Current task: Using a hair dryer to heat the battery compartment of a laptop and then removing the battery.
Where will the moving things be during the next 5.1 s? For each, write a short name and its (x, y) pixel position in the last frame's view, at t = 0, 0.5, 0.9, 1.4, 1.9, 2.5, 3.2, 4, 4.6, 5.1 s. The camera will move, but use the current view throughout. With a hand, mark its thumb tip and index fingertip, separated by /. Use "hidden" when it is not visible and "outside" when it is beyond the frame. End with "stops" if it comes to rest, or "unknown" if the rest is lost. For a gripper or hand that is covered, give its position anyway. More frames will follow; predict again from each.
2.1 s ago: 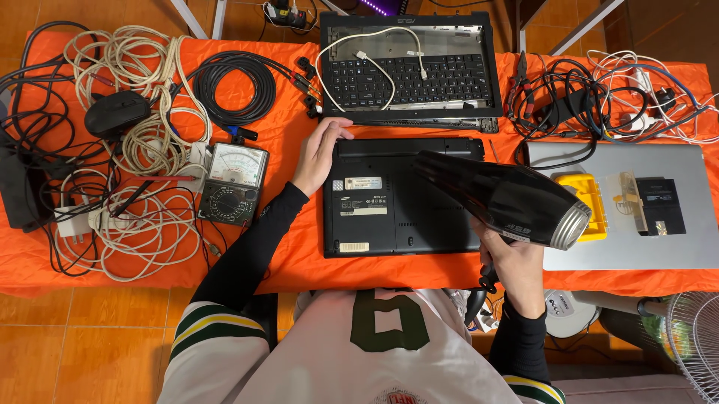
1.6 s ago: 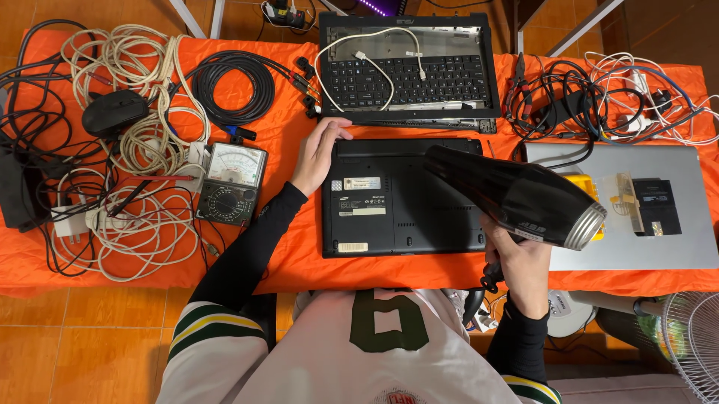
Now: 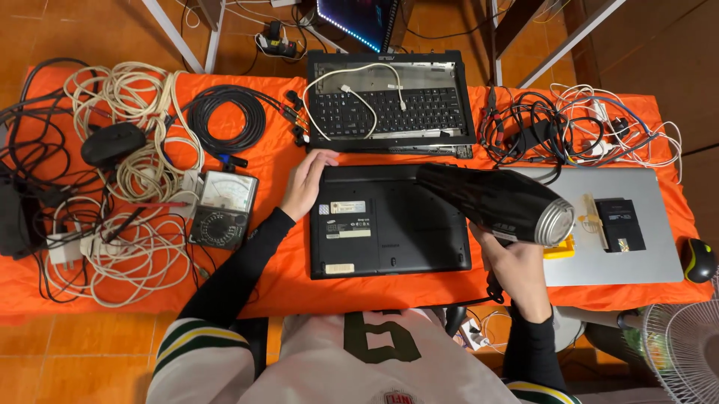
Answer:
black hair dryer: (503, 203) (501, 200) (501, 212) (503, 211) (504, 216) (504, 222) (519, 218) (512, 216) (500, 220) (501, 215)
right hand: (475, 228)/(479, 244) (472, 228)/(477, 245) (470, 238)/(469, 234) (472, 234)/(473, 242) (475, 239)/(480, 250) (475, 247)/(476, 253) (481, 240)/(484, 246) (479, 239)/(481, 244) (474, 244)/(475, 253) (473, 240)/(477, 251)

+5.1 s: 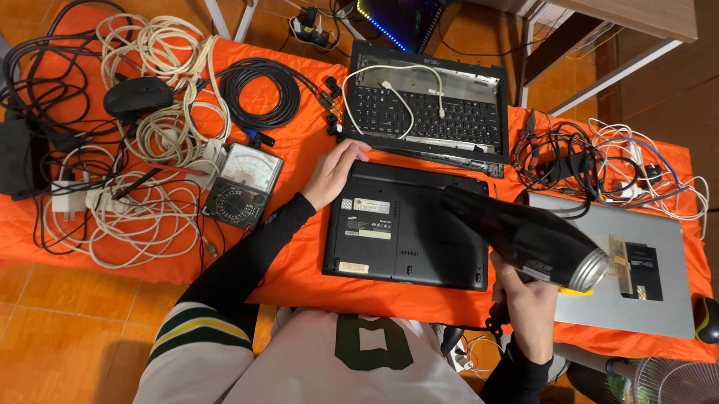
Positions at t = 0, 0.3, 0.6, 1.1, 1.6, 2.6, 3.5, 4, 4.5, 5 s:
black hair dryer: (528, 239) (515, 237) (518, 236) (520, 236) (524, 237) (482, 226) (483, 221) (482, 225) (480, 227) (459, 217)
left hand: (354, 146)/(367, 150) (355, 146)/(368, 149) (356, 145)/(368, 148) (356, 144)/(368, 148) (356, 145)/(368, 149) (359, 143)/(371, 148) (358, 145)/(370, 149) (357, 145)/(369, 148) (357, 145)/(369, 148) (353, 141)/(366, 136)
right hand: (495, 258)/(497, 270) (485, 256)/(488, 266) (485, 255)/(488, 264) (485, 255)/(488, 265) (488, 255)/(490, 268) (460, 250)/(454, 242) (461, 247)/(458, 249) (459, 250)/(455, 251) (459, 253)/(454, 245) (445, 246)/(437, 238)

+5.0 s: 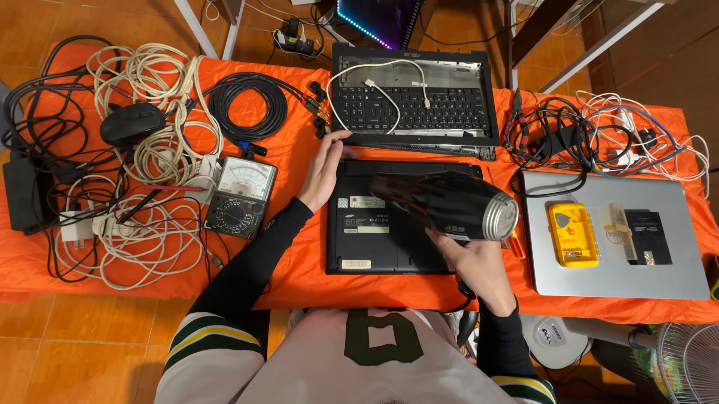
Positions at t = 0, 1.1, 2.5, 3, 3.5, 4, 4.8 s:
black hair dryer: (449, 204) (415, 196) (421, 204) (428, 232) (439, 274) (533, 265) (582, 244)
left hand: (338, 143)/(351, 136) (305, 133)/(333, 124) (312, 135)/(331, 122) (307, 144)/(327, 131) (309, 142)/(331, 131) (311, 137)/(334, 126) (310, 148)/(334, 137)
right hand: (439, 235)/(431, 228) (404, 226)/(401, 217) (414, 238)/(410, 223) (426, 268)/(421, 248) (447, 315)/(440, 291) (520, 308)/(516, 288) (562, 285)/(562, 284)

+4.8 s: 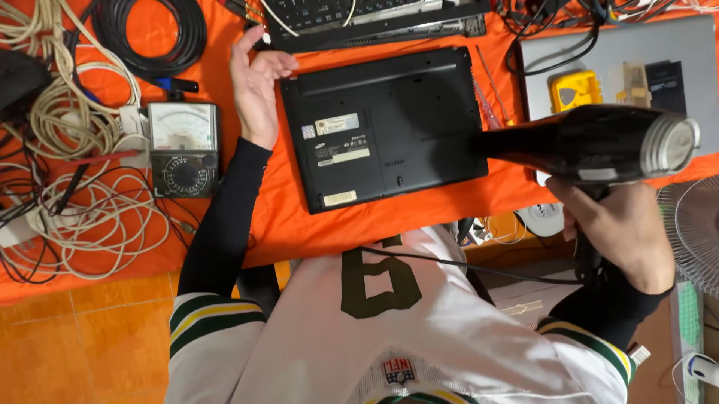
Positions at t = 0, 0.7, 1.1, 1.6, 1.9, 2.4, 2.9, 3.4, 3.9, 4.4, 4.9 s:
black hair dryer: (590, 144) (528, 71) (397, 59) (359, 60) outside outside outside outside stops
left hand: (235, 55)/(266, 32) (241, 42)/(265, 15) (231, 44)/(248, 9) (155, 49)/(169, 7) (147, 77)/(114, 32) (155, 77)/(110, 20) (209, 83)/(180, 29) (281, 83)/(265, 48) (310, 104)/(302, 77) (298, 94)/(290, 71) (299, 97)/(286, 73)
right hand: (557, 187)/(557, 184) (491, 116)/(495, 130) (395, 109)/(399, 121) (360, 115)/(372, 127) (329, 40)/(343, 58) outside outside/(211, 10) (360, 22)/(356, 23) (412, 34)/(413, 43) (419, 31)/(423, 40) (422, 31)/(425, 45)

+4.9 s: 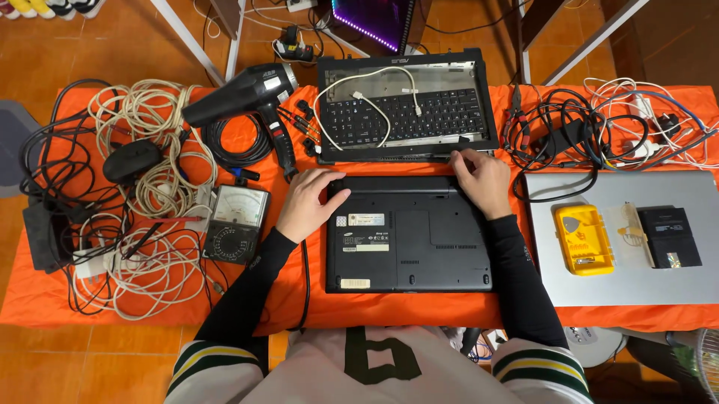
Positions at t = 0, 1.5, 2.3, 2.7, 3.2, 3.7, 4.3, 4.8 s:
left hand: (348, 194)/(341, 175) (346, 185)/(338, 177) (330, 186)/(334, 165) (334, 182)/(335, 168) (351, 189)/(347, 172) (340, 185)/(342, 170) (339, 182)/(340, 171) (362, 189)/(339, 171)
right hand: (453, 153)/(456, 162) (480, 138)/(467, 162) (481, 139)/(466, 164) (482, 138)/(466, 163) (591, 196)/(590, 195) (527, 267)/(541, 251) (550, 261)/(557, 254) (528, 258)/(540, 255)

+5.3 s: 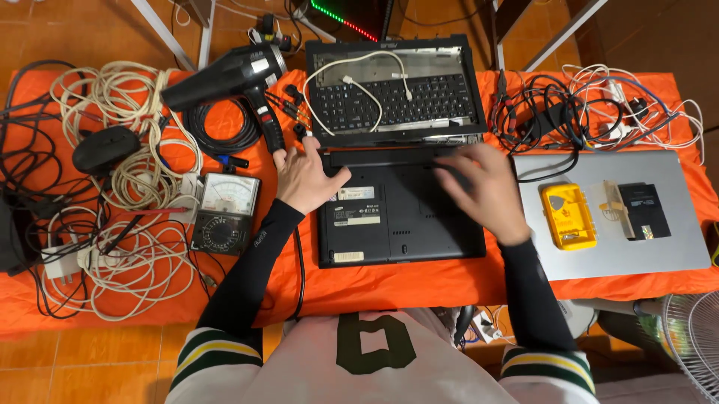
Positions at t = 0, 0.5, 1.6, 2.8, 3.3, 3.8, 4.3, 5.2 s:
right hand: (440, 175)/(442, 161) (394, 158)/(393, 142) (391, 161)/(392, 140) (379, 164)/(390, 143) (377, 166)/(389, 147) (377, 166)/(389, 147) (378, 162)/(390, 143) (383, 163)/(398, 145)

